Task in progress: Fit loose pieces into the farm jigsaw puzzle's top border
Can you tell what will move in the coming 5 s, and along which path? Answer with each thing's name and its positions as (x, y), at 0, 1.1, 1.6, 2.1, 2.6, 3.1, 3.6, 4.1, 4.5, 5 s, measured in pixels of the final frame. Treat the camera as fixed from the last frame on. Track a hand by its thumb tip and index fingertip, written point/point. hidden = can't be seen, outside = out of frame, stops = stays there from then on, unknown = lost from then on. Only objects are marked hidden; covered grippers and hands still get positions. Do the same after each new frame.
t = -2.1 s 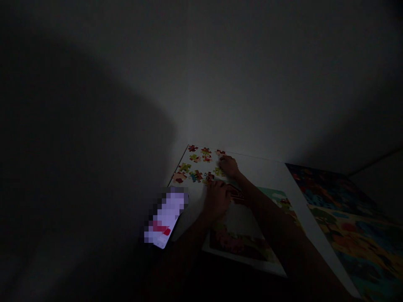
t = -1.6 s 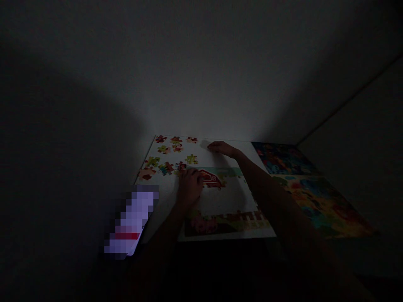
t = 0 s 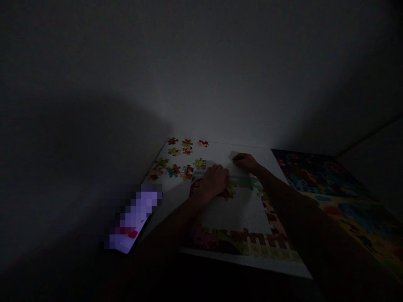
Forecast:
yellow-green puzzle piece: (200, 164) (200, 164) (201, 162) (202, 160) (224, 149) (243, 171) (241, 183) (239, 188) (238, 188) (236, 189)
left hand: (225, 176)/(225, 175) (229, 174)/(228, 175) (235, 171)/(232, 166) (234, 174)/(231, 167) (229, 173)/(229, 173) (228, 171)/(228, 172) (228, 171)/(228, 172) (228, 172)/(228, 172) stops
right hand: (234, 162)/(233, 162) (202, 169)/(198, 158) (203, 168)/(201, 158) (203, 166)/(204, 157) (220, 148)/(225, 147) (244, 170)/(245, 164) (245, 178)/(246, 176) (245, 184)/(246, 183) (244, 188)/(244, 187) (239, 187)/(238, 182)

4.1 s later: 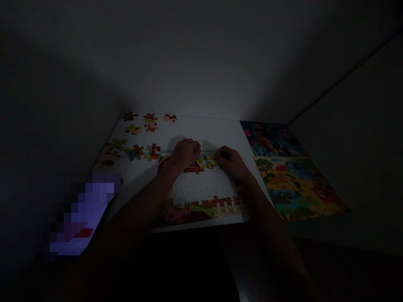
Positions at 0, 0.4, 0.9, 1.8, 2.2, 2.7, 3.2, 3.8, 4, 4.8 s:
left hand: (197, 148)/(198, 148) (198, 150)/(199, 150) (199, 150)/(200, 151) (200, 153)/(202, 152) (203, 158)/(206, 153) (204, 159)/(206, 154) (204, 160)/(206, 155) (203, 159)/(209, 156) (202, 159)/(208, 157) (209, 163)/(209, 160)
right hand: (214, 158)/(216, 157) (213, 161)/(213, 160) (208, 161)/(208, 156) (209, 162)/(208, 159) (208, 162)/(207, 160) (211, 160)/(208, 160) (214, 158)/(209, 156) (212, 160)/(210, 159) (211, 160)/(210, 159) (230, 146)/(228, 144)

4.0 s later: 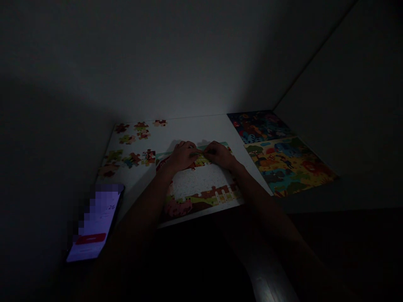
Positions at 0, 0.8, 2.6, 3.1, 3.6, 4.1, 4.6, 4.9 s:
yellow-green puzzle piece: (113, 156) (113, 156) (113, 156) (113, 156) (113, 156) (113, 148) (162, 135) (186, 137)
right hand: (205, 155)/(203, 155) (220, 139)/(218, 138) (148, 149)/(146, 151) (119, 159)/(122, 154) (120, 161)/(123, 155) (120, 150)/(121, 145) (163, 133)/(166, 127) (189, 135)/(189, 129)

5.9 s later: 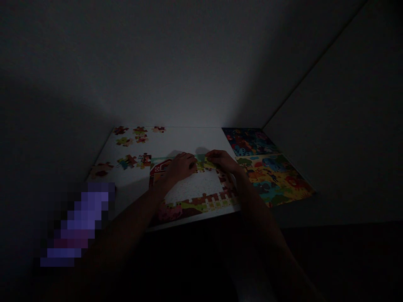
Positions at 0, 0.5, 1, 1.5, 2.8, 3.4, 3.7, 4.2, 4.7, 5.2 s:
yellow-green puzzle piece: (203, 160) (201, 164) (201, 165) (203, 165) (208, 166) (208, 166) (209, 166) (211, 167) (205, 167) (205, 167)
left hand: (194, 165)/(196, 163) (194, 162)/(196, 162) (195, 164)/(198, 164) (199, 170)/(203, 168) (200, 168)/(203, 167) (202, 167)/(204, 165) (204, 169)/(205, 164) (204, 171)/(206, 169) (190, 164)/(191, 164) (185, 159)/(185, 158)

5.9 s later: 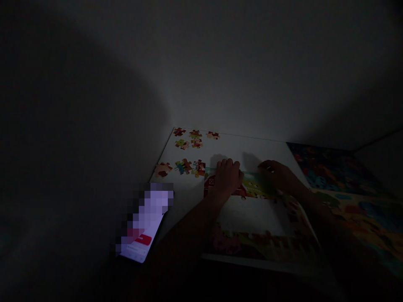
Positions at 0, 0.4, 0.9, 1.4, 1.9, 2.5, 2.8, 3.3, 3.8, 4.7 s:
right hand: (260, 169)/(257, 169) (231, 152)/(227, 152) (216, 145)/(214, 138) (216, 144)/(216, 142) (217, 142)/(215, 139) (219, 142)/(216, 139) (214, 142)/(216, 138) (214, 143)/(218, 139) (214, 143)/(217, 141) (221, 137)/(228, 137)

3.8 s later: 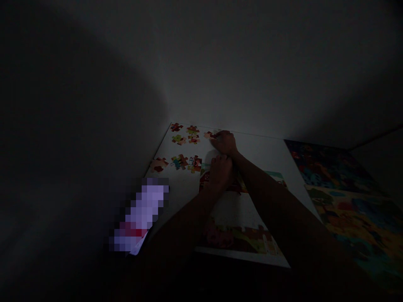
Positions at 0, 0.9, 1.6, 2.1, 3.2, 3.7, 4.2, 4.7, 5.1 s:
red and cream puzzle piece: (210, 136) (217, 133) (224, 145) (228, 146) (228, 147) (229, 150) (231, 153) stops
left hand: (232, 164)/(230, 164) (234, 164)/(231, 164) (233, 164)/(232, 163) (232, 163)/(234, 164) (221, 150)/(222, 147) (222, 150)/(224, 148) (224, 150)/(226, 152) (228, 151)/(228, 155) (228, 149)/(228, 155)
right hand: (212, 139)/(214, 137) (218, 133)/(226, 133) (229, 148)/(230, 142) (232, 145)/(232, 142) (232, 149)/(234, 147) (235, 143)/(234, 152) (236, 142)/(235, 153) (234, 145)/(234, 154) (230, 152)/(227, 143)

